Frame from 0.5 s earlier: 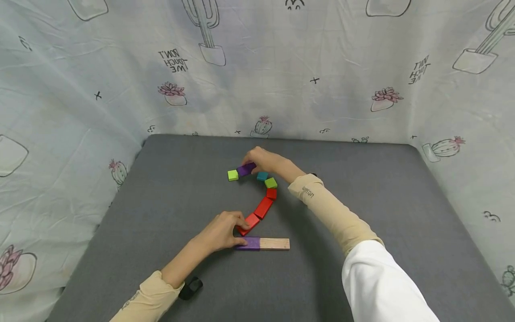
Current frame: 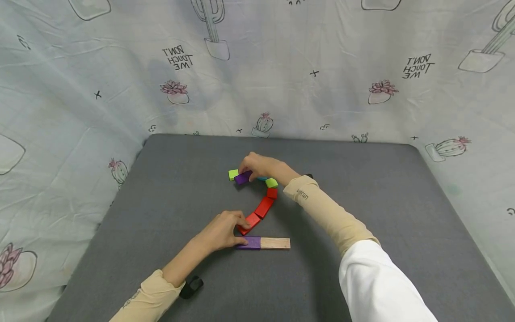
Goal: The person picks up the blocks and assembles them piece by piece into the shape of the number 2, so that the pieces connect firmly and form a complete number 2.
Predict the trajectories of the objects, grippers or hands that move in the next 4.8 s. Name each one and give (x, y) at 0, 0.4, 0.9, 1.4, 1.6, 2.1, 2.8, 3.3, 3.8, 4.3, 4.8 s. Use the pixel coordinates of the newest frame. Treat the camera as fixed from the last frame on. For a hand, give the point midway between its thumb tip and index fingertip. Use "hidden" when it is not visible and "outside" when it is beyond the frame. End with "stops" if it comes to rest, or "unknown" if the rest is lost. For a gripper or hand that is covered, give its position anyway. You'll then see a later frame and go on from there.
small lime green block: (233, 174) (233, 174) (233, 174) (233, 174) (233, 174) (233, 174) (228, 170) (223, 173) (233, 186) stops
right hand: (241, 179) (241, 182) (242, 179) (242, 179) (242, 179) (235, 171) (221, 173) (213, 177) (225, 192) stops

